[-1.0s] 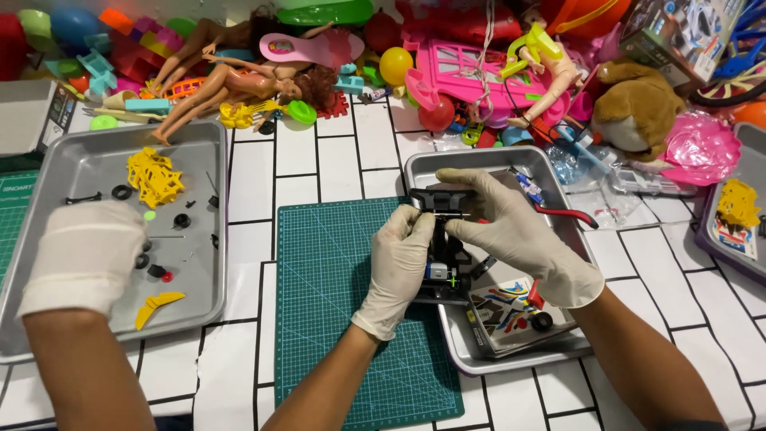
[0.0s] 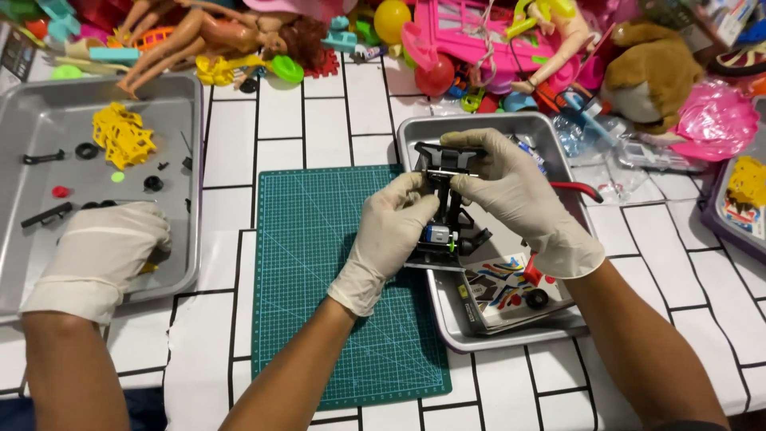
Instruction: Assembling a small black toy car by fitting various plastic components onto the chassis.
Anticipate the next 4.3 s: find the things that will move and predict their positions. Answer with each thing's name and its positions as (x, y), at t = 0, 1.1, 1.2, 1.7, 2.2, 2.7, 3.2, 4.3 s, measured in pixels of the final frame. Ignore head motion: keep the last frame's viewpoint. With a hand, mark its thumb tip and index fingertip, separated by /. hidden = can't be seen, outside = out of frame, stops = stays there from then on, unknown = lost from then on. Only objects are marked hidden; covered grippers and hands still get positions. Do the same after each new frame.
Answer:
small black wheel: (481, 237) (481, 237) (481, 237) (487, 231) (530, 180) (488, 158) (463, 174) hidden
left hand: (439, 205)/(445, 188) (434, 205)/(420, 157) (436, 197)/(417, 152) (435, 205)/(422, 156) (436, 205)/(426, 160) (441, 207)/(435, 170) (453, 193)/(452, 181) (440, 203)/(431, 161)
right hand: (447, 183)/(446, 135) (508, 163)/(511, 126) (520, 184)/(510, 175) (490, 241)/(491, 225) (517, 191)/(516, 171) (479, 169)/(474, 143) (458, 186)/(455, 124) (465, 175)/(466, 162)

